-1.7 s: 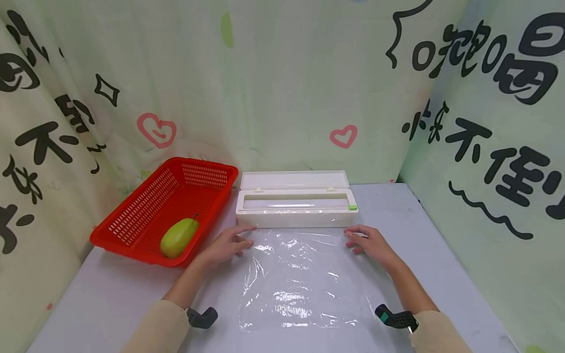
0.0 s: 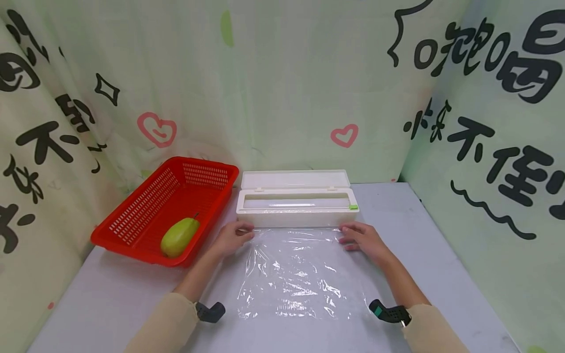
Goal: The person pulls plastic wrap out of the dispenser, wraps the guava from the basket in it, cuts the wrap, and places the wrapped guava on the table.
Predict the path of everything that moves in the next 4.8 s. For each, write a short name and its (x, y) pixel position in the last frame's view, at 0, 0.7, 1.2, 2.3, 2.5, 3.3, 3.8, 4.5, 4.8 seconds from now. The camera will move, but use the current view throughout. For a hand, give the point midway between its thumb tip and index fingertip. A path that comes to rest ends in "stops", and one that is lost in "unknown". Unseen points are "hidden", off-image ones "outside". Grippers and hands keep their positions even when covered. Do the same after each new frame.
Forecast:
left hand: (262, 231) (256, 251) (257, 242) (263, 239) (265, 241) (262, 243) (259, 241) (263, 233) (262, 230)
right hand: (347, 227) (345, 239) (346, 239) (346, 239) (346, 246) (351, 252) (349, 250) (351, 226) (356, 217)

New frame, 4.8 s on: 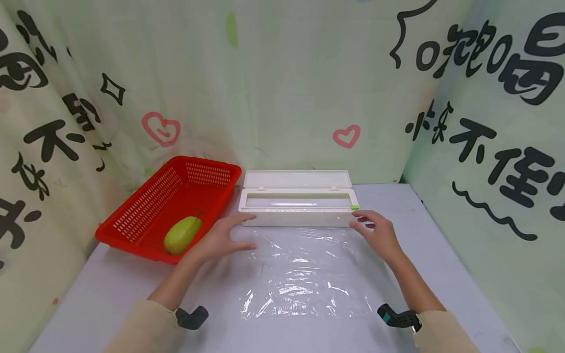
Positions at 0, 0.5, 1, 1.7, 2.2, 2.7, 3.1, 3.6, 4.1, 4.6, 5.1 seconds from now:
left hand: (264, 229) (252, 225) (239, 223) (220, 219) (211, 217) (206, 218) (205, 220) (202, 224) (201, 229) (199, 227) (198, 221)
right hand: (358, 217) (361, 207) stops

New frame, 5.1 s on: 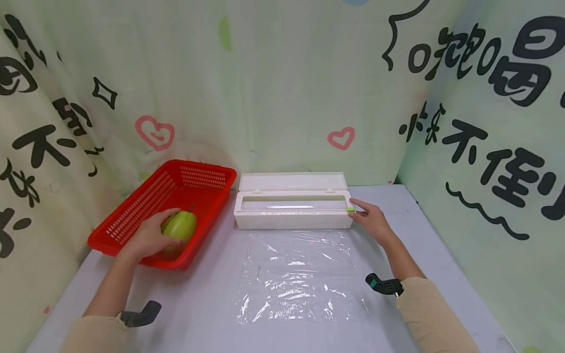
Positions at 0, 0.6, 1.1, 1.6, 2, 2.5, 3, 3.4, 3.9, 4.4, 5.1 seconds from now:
green pear-shaped guava: (178, 230) (177, 223) (185, 220) (205, 217) (221, 219) (243, 224) (260, 227) (273, 235) (288, 243) (295, 249) (294, 245)
left hand: (193, 225) (191, 216) (198, 213) (217, 214) (233, 220) (254, 223) (271, 226) (282, 233) (297, 241) (304, 246) (299, 239)

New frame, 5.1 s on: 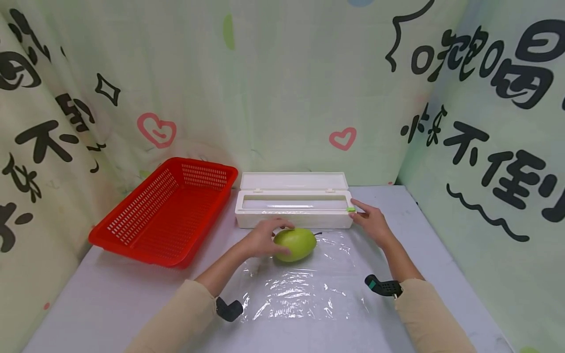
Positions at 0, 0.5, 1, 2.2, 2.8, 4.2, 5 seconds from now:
green pear-shaped guava: (295, 244) (296, 241) (298, 239) (299, 233) (298, 235) (298, 243) (297, 243)
left hand: (300, 239) (298, 238) (298, 234) (300, 230) (300, 231) (298, 238) (289, 249)

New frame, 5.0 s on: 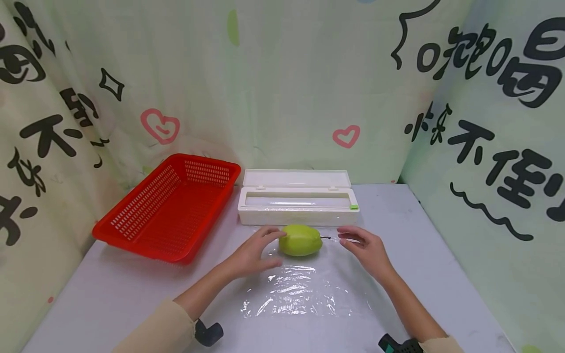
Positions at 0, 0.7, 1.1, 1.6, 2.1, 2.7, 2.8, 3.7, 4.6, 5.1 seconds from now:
clear plastic wrap sheet: (303, 271) (303, 271) (303, 271) (303, 271) (303, 271) (302, 270) (302, 269) (301, 259) (301, 247) (300, 242)
left hand: (292, 247) (289, 267) (290, 279) (287, 296) (283, 299) (277, 304) (275, 306) (277, 270) (275, 239) (274, 228)
right hand: (345, 234) (344, 256) (338, 273) (330, 297) (331, 301) (333, 308) (333, 307) (333, 276) (334, 247) (336, 236)

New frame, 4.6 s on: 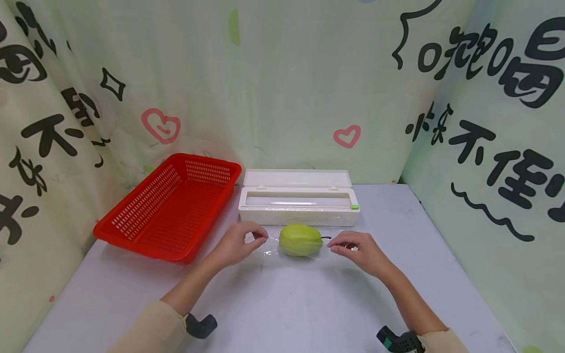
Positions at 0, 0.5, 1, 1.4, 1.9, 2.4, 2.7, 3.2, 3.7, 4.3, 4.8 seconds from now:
clear plastic wrap sheet: (301, 247) (301, 242) (300, 240) (300, 237) (300, 234) (301, 231) (300, 230) (301, 230) (300, 232) stops
left hand: (275, 239) (275, 227) (276, 220) (276, 217) (275, 219) (275, 216) (275, 214) (270, 214) (267, 214) (264, 213) (262, 212)
right hand: (335, 247) (336, 236) (336, 226) (335, 221) (333, 222) (336, 223) (339, 223) (342, 223) (343, 223) (353, 219) (353, 224)

